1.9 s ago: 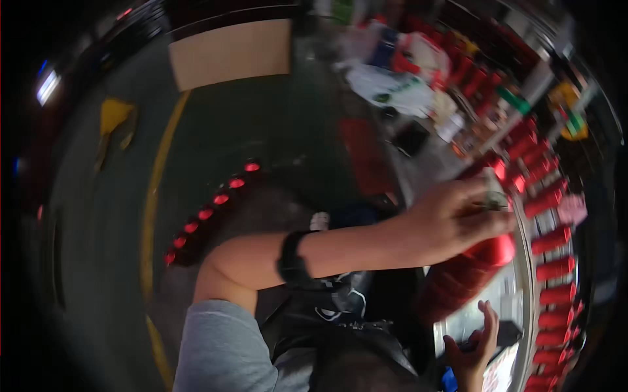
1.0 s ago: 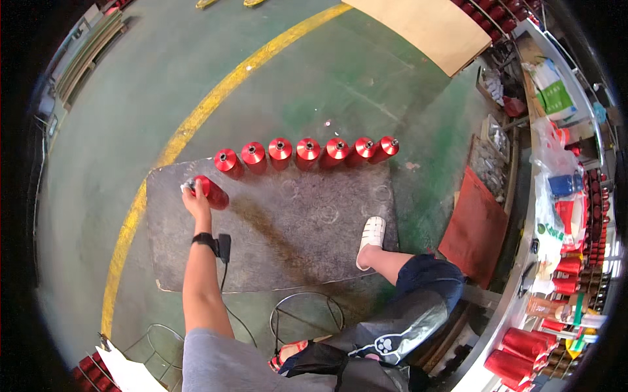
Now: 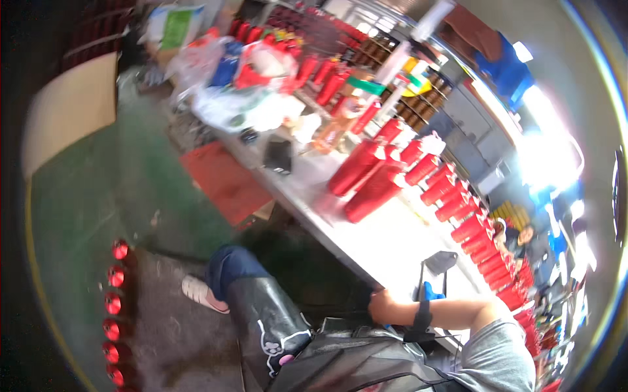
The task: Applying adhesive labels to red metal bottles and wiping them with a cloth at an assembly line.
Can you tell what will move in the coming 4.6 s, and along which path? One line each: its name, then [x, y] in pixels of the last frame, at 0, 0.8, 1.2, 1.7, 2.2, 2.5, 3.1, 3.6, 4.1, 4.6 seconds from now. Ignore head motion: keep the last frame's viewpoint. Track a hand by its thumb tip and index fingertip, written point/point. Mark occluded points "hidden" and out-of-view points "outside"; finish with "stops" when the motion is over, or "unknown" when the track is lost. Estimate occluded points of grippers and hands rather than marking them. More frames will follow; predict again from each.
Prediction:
red metal bottle: [355, 168] [355, 168] [367, 149] [349, 158] [389, 178] [432, 235] [415, 281] [404, 273] [402, 266] [397, 257]
left hand: outside [410, 226]/[411, 199] [379, 154]/[369, 139] [362, 146]/[352, 129] [403, 169]/[392, 146] [453, 214]/[440, 194] [442, 271]/[425, 257] [434, 262]/[417, 248] [433, 252]/[415, 239] [422, 240]/[407, 236]
right hand: [379, 313]/[380, 307] [431, 300]/[427, 297] [444, 311]/[440, 307] [438, 307]/[434, 304] [439, 306]/[435, 303] [436, 303]/[439, 287] [425, 309]/[442, 279] [413, 299]/[429, 273] [413, 289]/[431, 264] [402, 281]/[424, 256]

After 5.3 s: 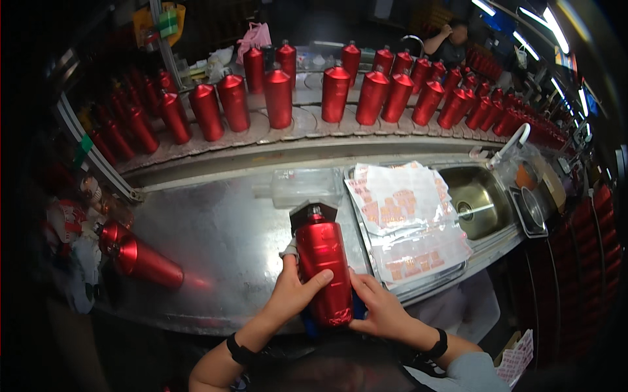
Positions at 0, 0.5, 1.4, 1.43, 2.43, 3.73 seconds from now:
red metal bottle: [324, 270] [283, 274] [236, 267] [234, 266] [195, 280] [193, 273]
red metal bottle: [279, 98] [279, 98] [292, 100] [291, 100] [168, 164] [124, 194]
red metal bottle: [142, 129] [142, 129] [142, 129] [142, 129] [142, 129] [216, 111]
small blue scraper: hidden [350, 207] [307, 102] [306, 101] hidden [205, 125]
left hand: [330, 273]/[306, 238] [291, 278]/[273, 243] [240, 287]/[235, 265] [238, 288]/[233, 265] [211, 287]/[212, 261] [213, 289]/[209, 264]
right hand: [349, 321]/[351, 269] [325, 179]/[335, 157] [292, 86]/[321, 75] [292, 85]/[320, 75] [192, 150]/[219, 116] [188, 109]/[205, 85]

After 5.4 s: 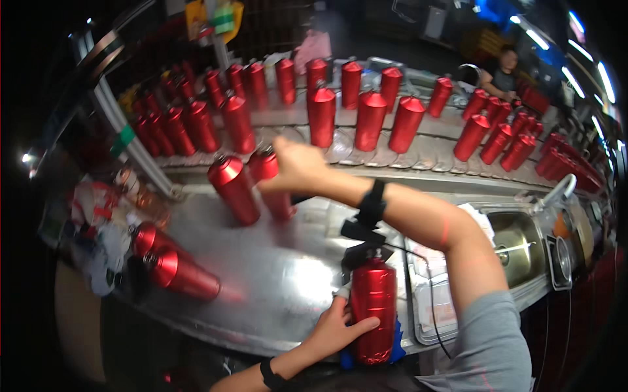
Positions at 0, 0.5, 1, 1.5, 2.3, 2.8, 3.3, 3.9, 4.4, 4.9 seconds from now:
red metal bottle: [374, 309] [370, 312] [362, 320] [371, 315] [253, 282] stops
red metal bottle: [272, 183] [207, 175] stops
red metal bottle: [322, 117] [322, 117] [380, 121] [403, 130] [238, 216] [186, 202] [180, 204] [155, 180] stops
red metal bottle: [203, 125] [203, 125] [203, 125] [203, 125] [203, 125] [342, 125] [360, 131] [228, 185] [183, 221] [178, 217]
small blue scraper: hidden hidden [374, 125] [413, 141] [334, 206] [353, 130] [377, 141] [270, 213] [337, 219] [413, 266]
left hand: [377, 321]/[358, 291] [372, 324]/[357, 292] [366, 332]/[357, 304] [373, 325]/[354, 299] [270, 229]/[210, 204] [206, 204]/[165, 204] [205, 212]/[173, 219] [248, 216]/[194, 177] [194, 219]/[160, 210] [186, 217]/[153, 206]
right hand: [267, 182]/[288, 149] [294, 148]/[313, 117] [364, 108]/[394, 100] [399, 113]/[426, 113] [281, 202]/[281, 156] [333, 113]/[359, 102] [358, 120]/[385, 113] [224, 201]/[244, 159] [292, 183]/[308, 172] [393, 242]/[398, 238]

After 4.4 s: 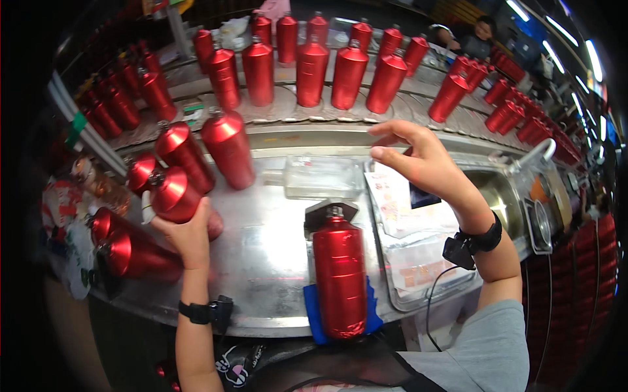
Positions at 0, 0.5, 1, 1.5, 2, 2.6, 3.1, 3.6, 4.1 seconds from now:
red metal bottle: [341, 277] [341, 277] [341, 277] [341, 277] [341, 277] [341, 277] [312, 258] stops
red metal bottle: [184, 202] [174, 197] [174, 181] stops
gold printed label: hidden [420, 188] [420, 188] [420, 188] [423, 181] [424, 166] [428, 160] [432, 157] [479, 209]
small blue scraper: [423, 196] [444, 223] [448, 219] [491, 217] [446, 213] [452, 192] [449, 181] [442, 175] [487, 236]
left hand: [201, 198]/[151, 197] [187, 196]/[139, 193] [198, 255]/[161, 233] [212, 258]/[184, 229] [236, 260]/[197, 224] [252, 265]/[219, 224] [301, 262]/[274, 220] [302, 257]/[280, 219] [297, 254]/[282, 219]
right hand: [372, 153]/[373, 135] [426, 200]/[428, 195] [435, 200]/[442, 191] [474, 204]/[484, 197] [431, 191]/[444, 189] [435, 171]/[443, 158] [446, 152]/[447, 152] [442, 150]/[443, 148] [483, 216]/[484, 219]

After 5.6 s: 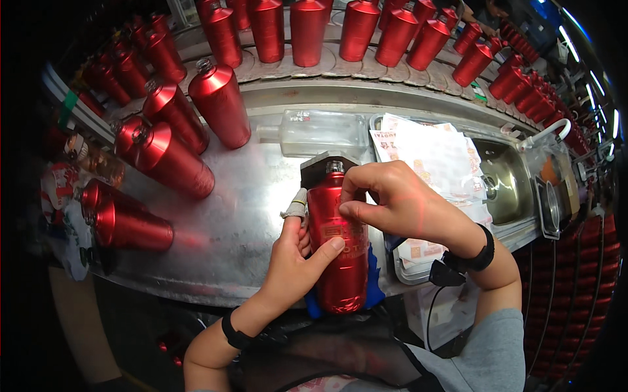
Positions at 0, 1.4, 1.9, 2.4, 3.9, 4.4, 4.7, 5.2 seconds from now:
red metal bottle: [339, 243] [328, 235] [327, 233] [323, 231] [321, 225] stops
gold printed label: [342, 230] [330, 219] [328, 214] [323, 215] stops
left hand: [340, 241]/[309, 195] [332, 231]/[311, 200] [328, 229]/[307, 200] [327, 232]/[305, 196] [324, 225]/[301, 189] stops
right hand: [350, 209]/[352, 199] [330, 189]/[351, 177] [334, 189]/[346, 176] [327, 199]/[342, 176] [322, 189]/[341, 172] stops

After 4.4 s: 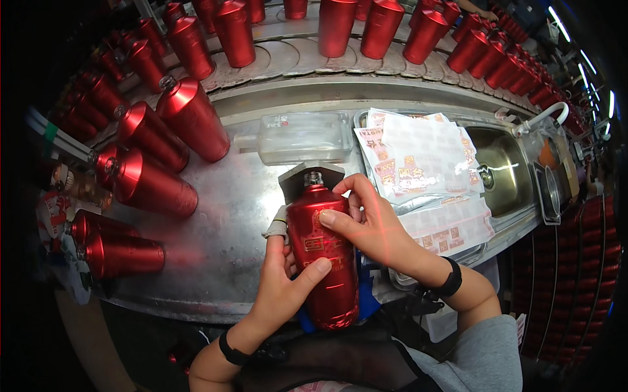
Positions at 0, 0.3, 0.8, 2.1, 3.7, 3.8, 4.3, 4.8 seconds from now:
left hand: [328, 263]/[298, 218] [331, 262]/[300, 216] [329, 258]/[300, 214] [318, 234]/[290, 195] [320, 210]/[306, 186] [317, 210]/[306, 185] [321, 220]/[302, 186] [313, 216]/[302, 188]
right hand: [322, 221]/[341, 193] [323, 221]/[342, 195] [325, 223]/[341, 194] [326, 221]/[341, 194] [327, 224]/[345, 195] [328, 223]/[347, 196] [330, 217]/[347, 196] [340, 213]/[343, 197]

